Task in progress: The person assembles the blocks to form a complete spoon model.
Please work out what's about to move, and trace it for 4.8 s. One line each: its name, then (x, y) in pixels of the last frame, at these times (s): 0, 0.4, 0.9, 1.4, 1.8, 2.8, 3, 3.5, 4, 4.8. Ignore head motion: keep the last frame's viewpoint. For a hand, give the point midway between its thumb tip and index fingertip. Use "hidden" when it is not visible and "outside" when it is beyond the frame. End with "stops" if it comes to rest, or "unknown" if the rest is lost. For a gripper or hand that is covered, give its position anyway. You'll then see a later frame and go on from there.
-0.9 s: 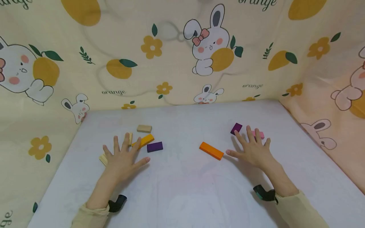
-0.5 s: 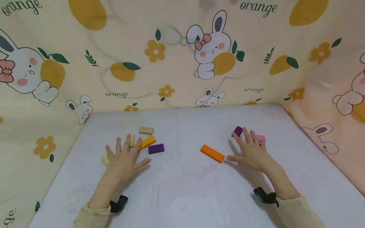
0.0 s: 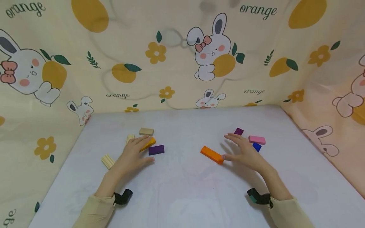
long orange block: (212, 155) (212, 155) (212, 155) (212, 155) (212, 156) (210, 156) (206, 153) (192, 163) stops
right hand: (226, 147) (219, 149) (217, 149) (216, 151) (214, 154) (212, 153) (208, 151) (194, 160) (194, 159) (197, 162)

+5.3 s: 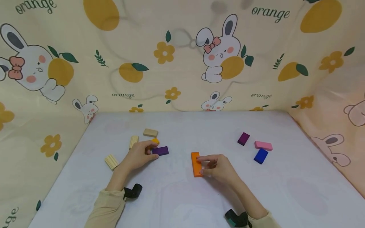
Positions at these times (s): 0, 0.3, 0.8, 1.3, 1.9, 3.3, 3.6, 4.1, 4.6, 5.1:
dark purple block: (161, 151) (160, 150) (174, 145) (189, 143) (192, 146) stops
left hand: (162, 151) (161, 151) (173, 145) (189, 143) (193, 146) (193, 148) (183, 148) (135, 152) (127, 161) (128, 164)

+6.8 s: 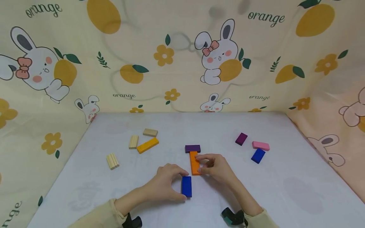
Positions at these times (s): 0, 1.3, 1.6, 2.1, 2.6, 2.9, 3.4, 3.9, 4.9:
blue block: (186, 187) (197, 185) stops
left hand: (191, 186) (202, 185) (203, 184) (202, 184) (203, 182) (201, 173) (201, 168) stops
right hand: (200, 165) (201, 165) (201, 165) (200, 165) (200, 165) (200, 165) (201, 164) (200, 165) (233, 155)

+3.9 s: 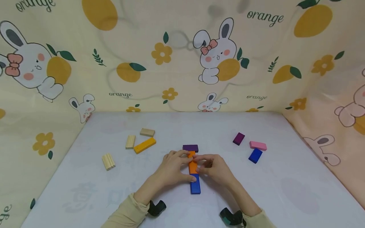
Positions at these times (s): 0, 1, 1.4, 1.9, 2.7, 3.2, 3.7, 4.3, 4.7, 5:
blue block: (255, 156) (255, 156) (255, 156) (256, 155) (255, 155) (254, 157) (230, 175) (210, 200) (206, 202) (203, 203)
right hand: (198, 165) (232, 155) (257, 155) (258, 157) (258, 158) (256, 159) (234, 177) (214, 201) (210, 204) (206, 205)

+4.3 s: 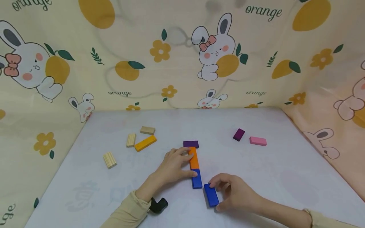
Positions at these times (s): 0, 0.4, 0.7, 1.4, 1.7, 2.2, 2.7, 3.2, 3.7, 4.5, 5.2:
blue block: (211, 195) (207, 198) (204, 199) (200, 199) stops
right hand: (215, 197) (211, 199) (208, 201) (204, 203) (203, 203) (203, 203) (203, 202) (205, 185) (202, 170) (199, 176) (198, 175)

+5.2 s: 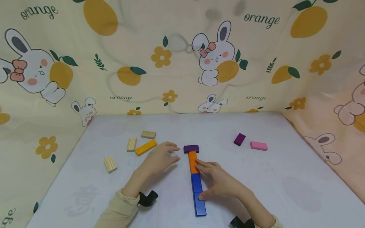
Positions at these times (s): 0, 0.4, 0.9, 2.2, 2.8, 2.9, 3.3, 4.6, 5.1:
left hand: (183, 153) (151, 142) (142, 149) (140, 153) (140, 153) (139, 152) (139, 152) (140, 150) (143, 150)

